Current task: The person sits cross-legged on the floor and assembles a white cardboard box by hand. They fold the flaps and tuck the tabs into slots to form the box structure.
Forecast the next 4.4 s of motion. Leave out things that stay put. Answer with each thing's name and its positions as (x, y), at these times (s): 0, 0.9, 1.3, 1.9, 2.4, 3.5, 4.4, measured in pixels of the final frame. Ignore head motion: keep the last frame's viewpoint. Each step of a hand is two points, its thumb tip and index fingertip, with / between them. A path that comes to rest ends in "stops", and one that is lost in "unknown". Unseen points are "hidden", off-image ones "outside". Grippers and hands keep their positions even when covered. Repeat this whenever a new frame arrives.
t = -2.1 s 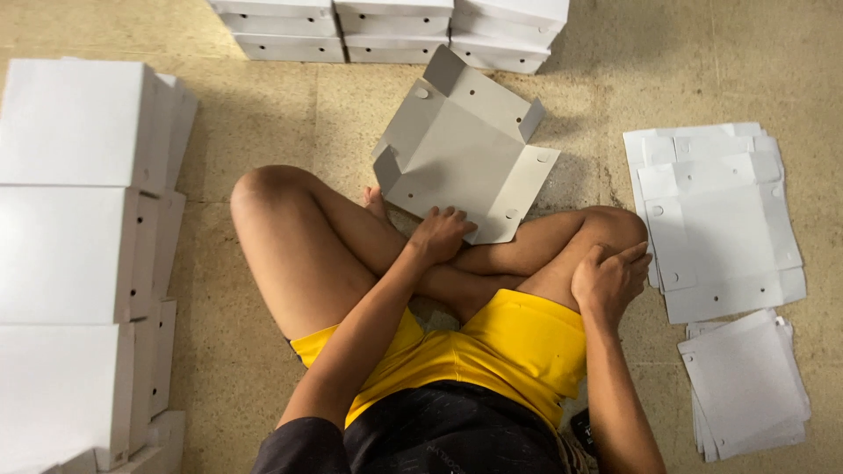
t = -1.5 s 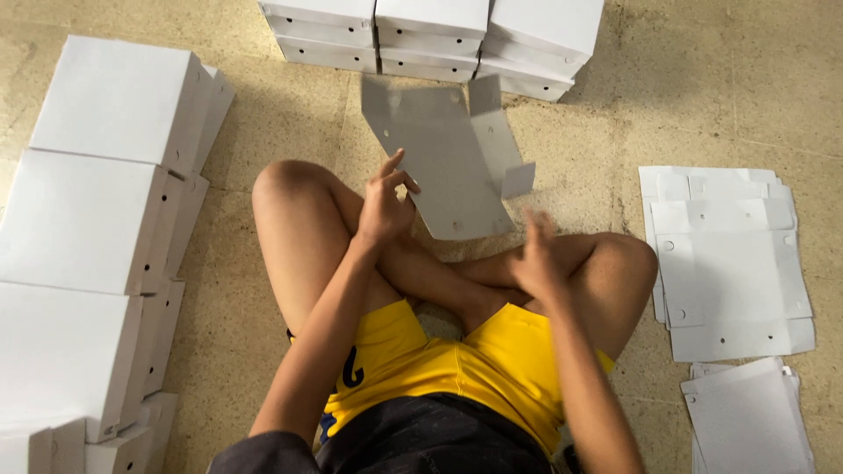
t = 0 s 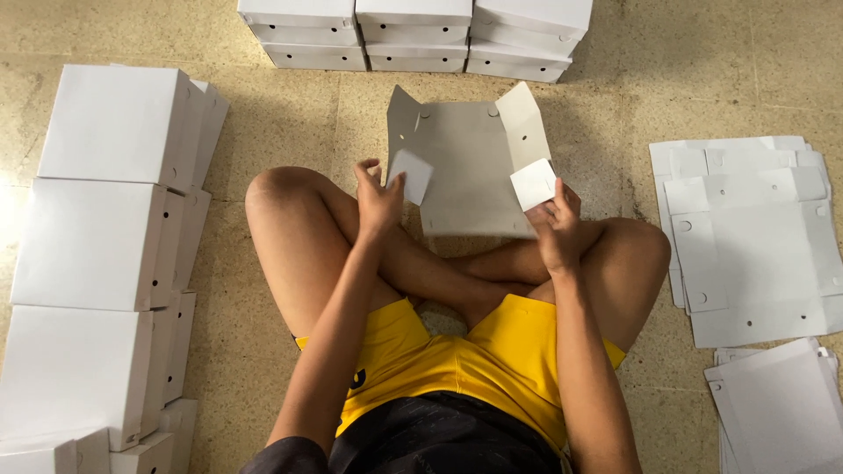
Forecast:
white cardboard box with grey inside: (468, 166) (480, 176) (482, 166) (485, 172) (494, 166) (480, 168) (462, 153)
left hand: (404, 176)/(376, 163) (413, 171)/(392, 161) (405, 181)/(385, 158) (409, 206)/(415, 177) (438, 241)/(415, 160) (427, 242)/(430, 172) (431, 213)/(421, 196)
right hand: (524, 210)/(559, 177) (555, 197)/(559, 199) (557, 196)/(564, 197) (562, 200)/(566, 190) (569, 200)/(597, 183) (549, 200)/(554, 182) (499, 215)/(518, 186)

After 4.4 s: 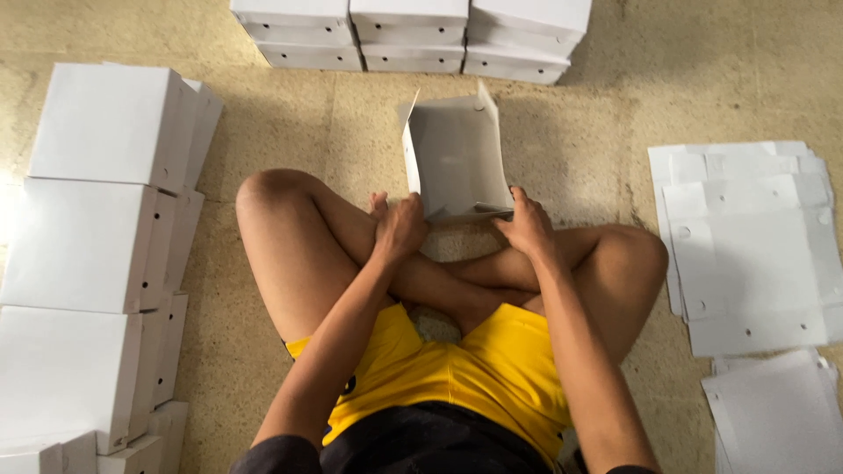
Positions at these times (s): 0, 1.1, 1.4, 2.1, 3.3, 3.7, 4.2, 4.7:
white cardboard box with grey inside: (456, 158) (457, 163) (467, 158) (496, 205) (471, 243) (466, 254) (476, 246) (452, 174)
left hand: (424, 219)/(414, 201) (424, 220)/(417, 200) (447, 194)/(421, 173) (402, 179)/(433, 180) (408, 158)/(425, 166) (407, 165)/(414, 189) (384, 160)/(399, 190) (399, 164)/(369, 151)
right hand: (493, 221)/(513, 191) (486, 214)/(498, 196) (505, 175)/(516, 178) (559, 183)/(538, 180) (527, 174)/(515, 180) (508, 173)/(509, 202) (534, 173)/(523, 192) (517, 182)/(516, 178)

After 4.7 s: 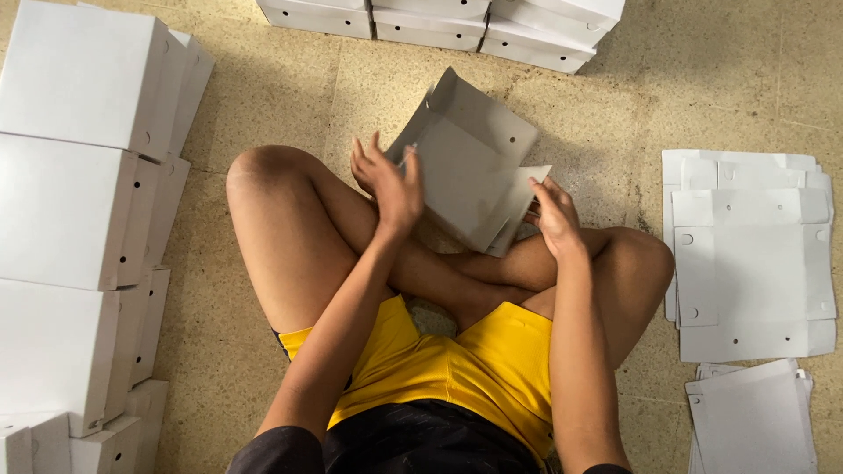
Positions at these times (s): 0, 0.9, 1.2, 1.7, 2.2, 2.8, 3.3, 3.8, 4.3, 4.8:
white cardboard box with grey inside: (466, 166) (448, 139) (448, 134) (451, 132) (444, 127) stops
left hand: (412, 152)/(381, 135) (480, 224)/(476, 210) (482, 215)/(479, 205) (489, 213)/(482, 212) (477, 205)/(478, 211) (476, 200)/(480, 201) (478, 205)/(479, 206) (478, 210)/(480, 204) stops
right hand: (533, 180)/(531, 174) (495, 211)/(504, 198) (493, 204)/(499, 192) (490, 208)/(495, 196) (483, 208)/(492, 196) (482, 208)/(491, 194) (481, 206)/(491, 195) (479, 205)/(489, 193) (487, 209)/(495, 190) (487, 208)/(496, 188)

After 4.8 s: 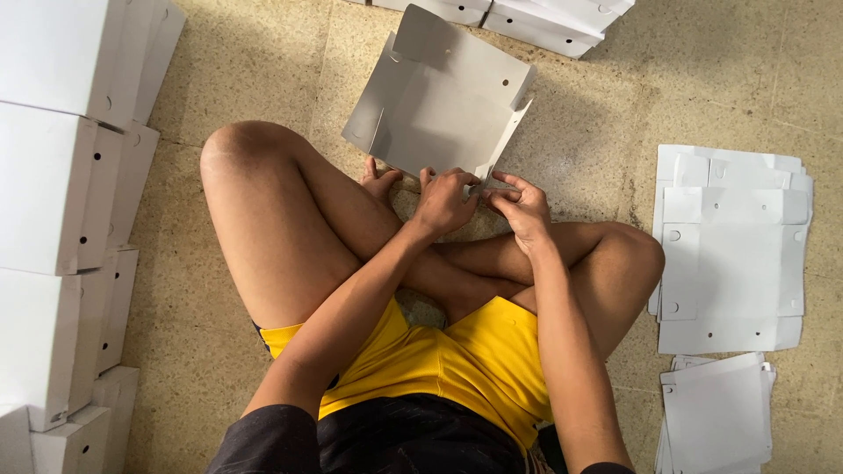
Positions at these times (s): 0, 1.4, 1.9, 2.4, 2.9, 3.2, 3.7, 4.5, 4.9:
white cardboard box with grey inside: (440, 105) (444, 108) (488, 128) (473, 114) (468, 122) (461, 120) (454, 107) (437, 126) (438, 126)
left hand: (476, 194)/(478, 184) (476, 204)/(479, 201) (427, 200)/(439, 184) (436, 178)/(407, 132) (438, 181)/(425, 169) (468, 195)/(445, 117) (493, 178)/(490, 169) (515, 160)/(518, 154) (513, 151)/(520, 147)
right hand: (483, 195)/(493, 174) (509, 179)/(508, 167) (562, 178)/(578, 188) (525, 184)/(530, 159) (493, 186)/(506, 165) (503, 186)/(516, 161) (523, 164)/(526, 154) (531, 145)/(526, 140) (523, 154)/(530, 145)

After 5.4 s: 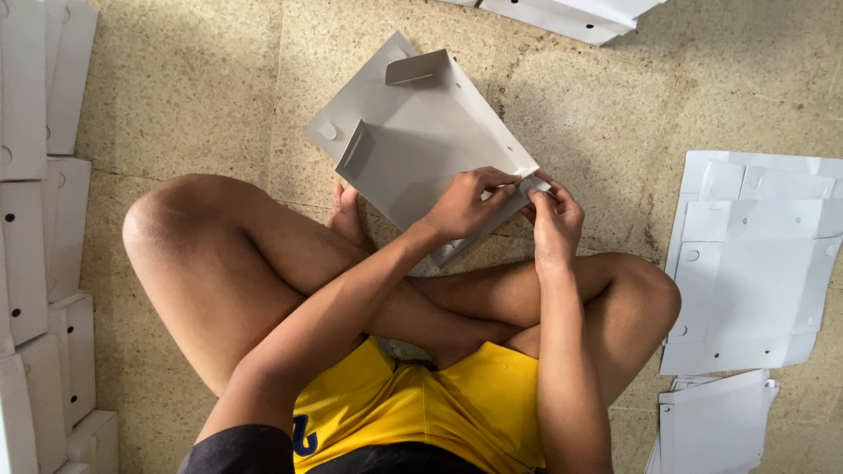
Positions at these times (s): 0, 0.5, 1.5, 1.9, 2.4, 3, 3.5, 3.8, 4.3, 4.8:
white cardboard box with grey inside: (421, 149) (421, 149) (417, 149) (416, 148) (414, 145) (477, 148) (432, 111) (435, 115) stops
left hand: (512, 187)/(518, 180) (514, 184)/(521, 181) (506, 183)/(515, 179) (507, 185)/(514, 170) (506, 183)/(507, 187) (471, 237)/(479, 247) (455, 194)/(461, 173) (473, 237)/(470, 168) (455, 198)/(472, 194) (449, 150)/(360, 80)
right hand: (529, 188)/(534, 172) (524, 184)/(537, 173) (521, 180)/(535, 167) (522, 185)/(537, 167) (506, 187)/(530, 168) (540, 189)/(556, 153) (470, 219)/(494, 173) (478, 203)/(480, 191) (469, 214)/(471, 207) (542, 188)/(561, 161)

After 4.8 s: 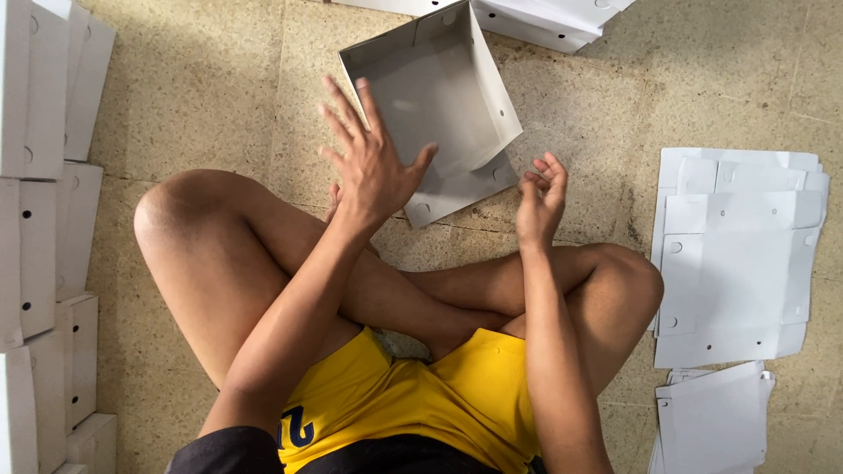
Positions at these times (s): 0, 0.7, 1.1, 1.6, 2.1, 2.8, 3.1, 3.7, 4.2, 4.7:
white cardboard box with grey inside: (432, 112) (466, 133) (479, 131) (484, 127) (484, 128) (482, 118) (478, 109) (472, 110) (464, 132) (445, 123)
left hand: (440, 144)/(357, 80) (429, 207)/(392, 112) (414, 143)/(413, 118) (405, 142)/(404, 150) (402, 145)/(411, 147) (404, 205)/(411, 102) (405, 201)/(408, 96) (423, 174)/(411, 166) (428, 226)/(429, 233) (469, 224)/(462, 218)
right hand: (529, 181)/(545, 154) (492, 186)/(513, 175) (513, 173)/(516, 188) (515, 172)/(520, 197) (530, 177)/(519, 203) (455, 233)/(541, 143) (472, 217)/(540, 148) (512, 174)/(518, 175) (518, 169)/(559, 151) (484, 185)/(494, 162)

